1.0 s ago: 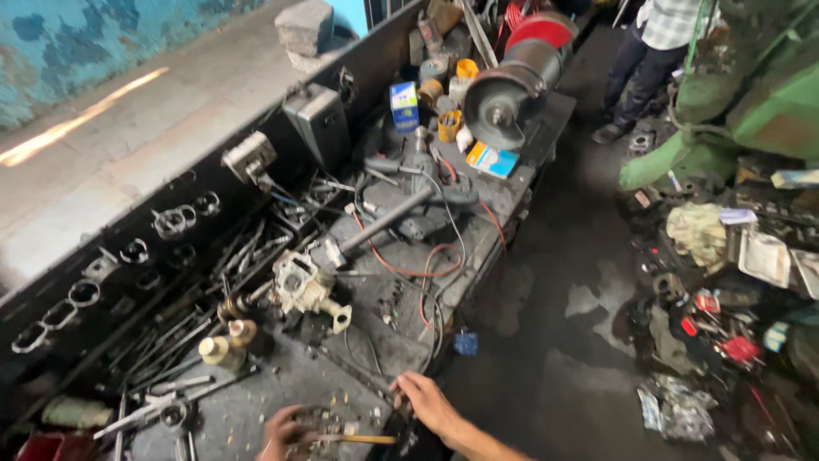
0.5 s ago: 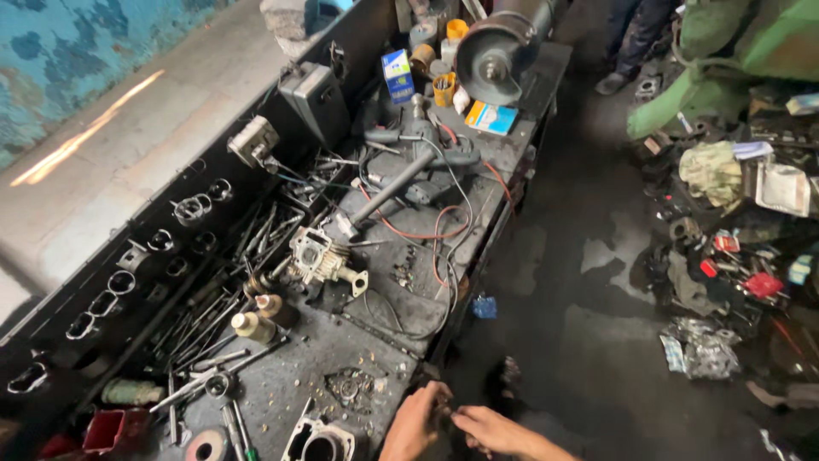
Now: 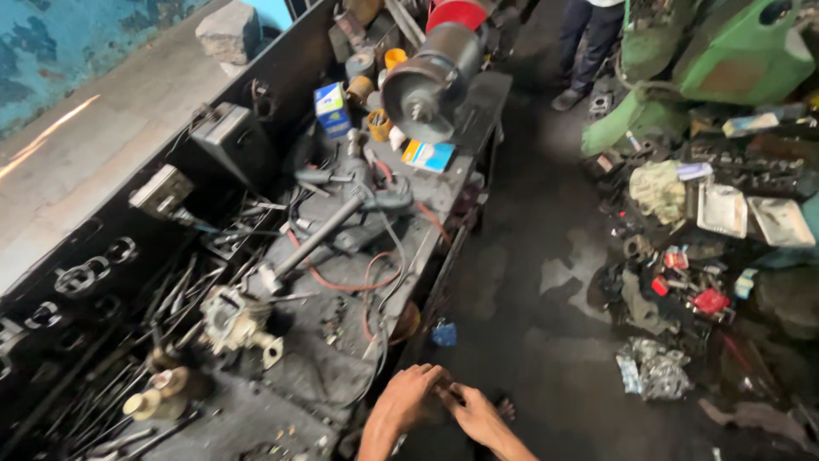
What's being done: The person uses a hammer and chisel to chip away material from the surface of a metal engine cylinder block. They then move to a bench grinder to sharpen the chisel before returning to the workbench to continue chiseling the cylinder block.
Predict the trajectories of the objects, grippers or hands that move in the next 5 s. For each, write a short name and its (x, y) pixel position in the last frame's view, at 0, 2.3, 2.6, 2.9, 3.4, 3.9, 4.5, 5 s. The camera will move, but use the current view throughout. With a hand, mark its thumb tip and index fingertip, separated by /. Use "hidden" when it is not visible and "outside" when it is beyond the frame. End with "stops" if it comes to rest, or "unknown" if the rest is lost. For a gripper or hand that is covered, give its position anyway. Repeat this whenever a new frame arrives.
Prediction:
small flat steel chisel with yellowish shank: (448, 393) (542, 153) (550, 107) (573, 66) (550, 66) (495, 74) (481, 79) (483, 77)
right hand: (442, 394)/(445, 399) (536, 150)/(536, 159) (545, 100)/(545, 111) (573, 54)/(566, 65) (550, 61)/(541, 71) (497, 69)/(494, 73) (477, 72)/(476, 74) (477, 69)/(475, 72)

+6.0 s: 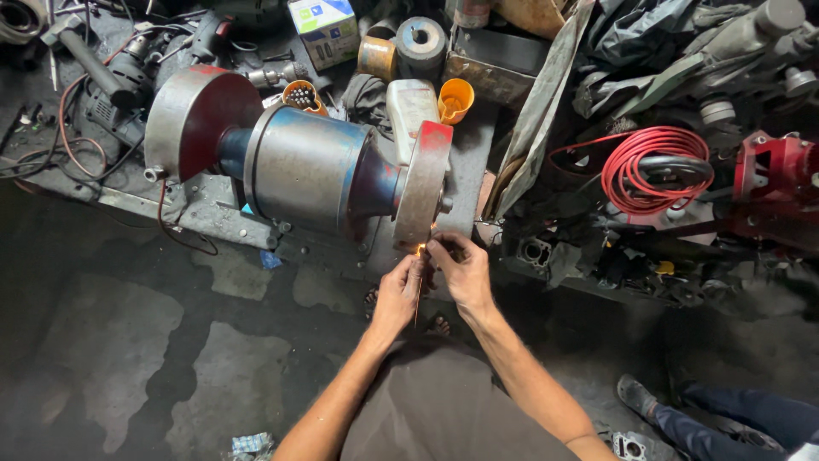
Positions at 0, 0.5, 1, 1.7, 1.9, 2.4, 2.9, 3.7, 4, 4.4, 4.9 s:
small flat steel chisel with yellowish shank: (422, 261) (422, 260) (441, 263) (436, 263) (430, 251) (426, 256) (429, 254) (435, 259) (440, 259) (429, 255) (430, 254)
left hand: (421, 262)/(428, 270) (421, 262)/(428, 268) (426, 276)/(428, 270) (428, 269)/(435, 273) (426, 264)/(433, 269) (426, 259)/(436, 267) (431, 262)/(434, 259) (430, 268)/(431, 258) (429, 276)/(426, 260) (429, 266)/(434, 259) (432, 264)/(438, 258)
right hand: (430, 246)/(430, 242) (430, 249)/(432, 243) (451, 264)/(442, 259) (443, 254)/(442, 250) (441, 252)/(440, 245) (440, 247)/(439, 244) (441, 243)/(437, 242) (445, 247)/(443, 240) (455, 257)/(449, 253) (441, 249)/(439, 246) (441, 245)/(438, 242)

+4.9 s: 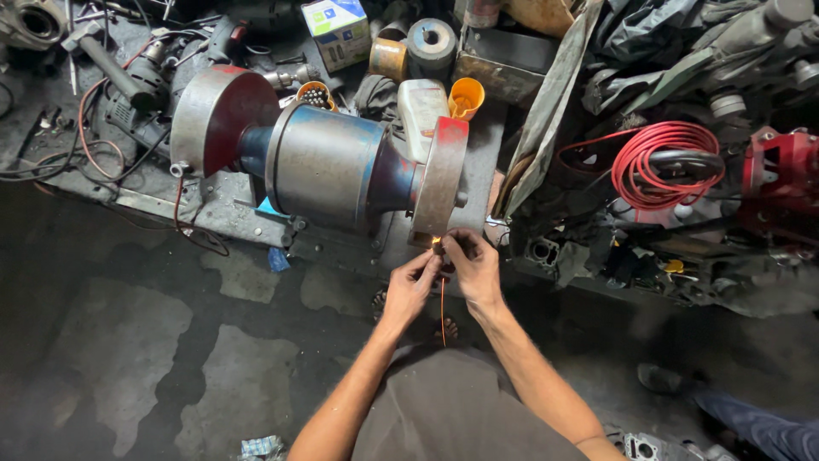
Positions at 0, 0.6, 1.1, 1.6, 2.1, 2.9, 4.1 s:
small flat steel chisel with yellowish shank: (436, 250) (435, 251) (456, 256) (447, 250) (437, 251) stops
right hand: (447, 240)/(445, 237) (447, 242)/(445, 241) (466, 257)/(460, 246) (453, 254)/(452, 247) (447, 247)/(445, 244) (446, 242)/(441, 241) (450, 249)/(449, 246)

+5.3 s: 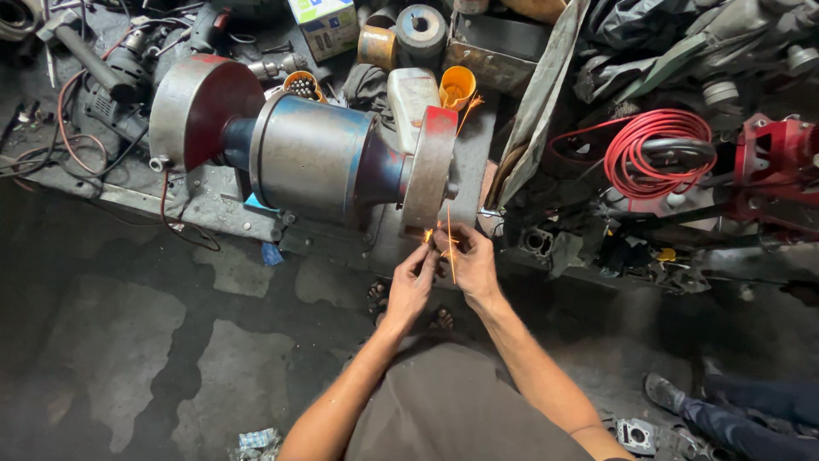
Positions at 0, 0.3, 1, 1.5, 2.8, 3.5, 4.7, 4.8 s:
left hand: (437, 254)/(445, 249) (439, 255)/(440, 240) (427, 258)/(431, 246) (430, 255)/(435, 245) (429, 274)/(426, 248) (427, 254)/(432, 271) (425, 252)/(442, 259) (426, 251)/(439, 256)
right hand: (438, 237)/(435, 235) (443, 239)/(443, 233) (437, 240)/(436, 234) (435, 238)/(435, 233) (451, 254)/(450, 245) (442, 245)/(442, 240) (435, 237)/(432, 234) (435, 236)/(433, 235)

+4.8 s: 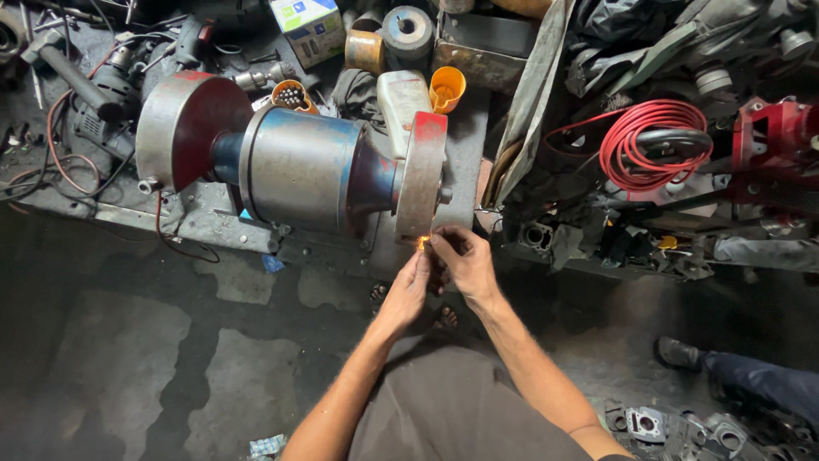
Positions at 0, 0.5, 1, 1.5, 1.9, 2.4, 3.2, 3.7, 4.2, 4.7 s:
small flat steel chisel with yellowish shank: (425, 250) (449, 249) (436, 250) (433, 250) (429, 251) (442, 255) (441, 257) (434, 249) stops
left hand: (426, 255)/(441, 259) (431, 268)/(432, 262) (430, 254)/(440, 271) (429, 254)/(441, 269) (428, 254)/(445, 262) (435, 258)/(440, 262) stops
right hand: (435, 239)/(433, 238) (459, 247)/(452, 243) (448, 242)/(446, 239) (442, 241)/(440, 238) (439, 240)/(437, 237) (450, 243)/(447, 237) (450, 252)/(453, 246) (446, 245)/(446, 238) (445, 242)/(445, 239) (439, 242)/(437, 239)

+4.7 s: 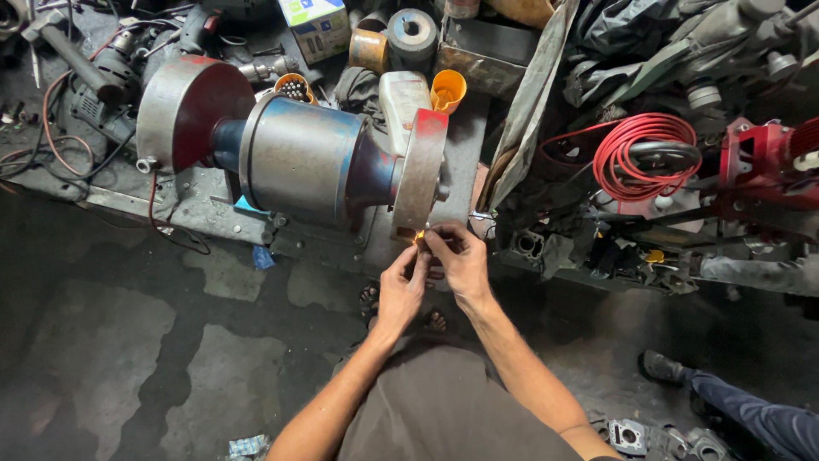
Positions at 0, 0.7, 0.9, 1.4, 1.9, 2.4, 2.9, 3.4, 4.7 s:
small flat steel chisel with yellowish shank: (421, 246) (437, 254) (431, 252) (421, 244) (422, 245) (420, 245) (426, 246) (455, 277) outside
left hand: (429, 253)/(433, 244) (431, 265)/(435, 258) (425, 259)/(434, 259) (417, 251)/(428, 247) (420, 252)/(433, 251) (421, 250)/(434, 249) (427, 254)/(438, 250) (445, 300)/(441, 289) outside
right hand: (430, 236)/(429, 233) (447, 252)/(445, 238) (440, 245)/(441, 240) (433, 239)/(434, 233) (434, 238)/(432, 234) (431, 234)/(431, 230) (436, 237)/(436, 234) (464, 278)/(458, 272) outside

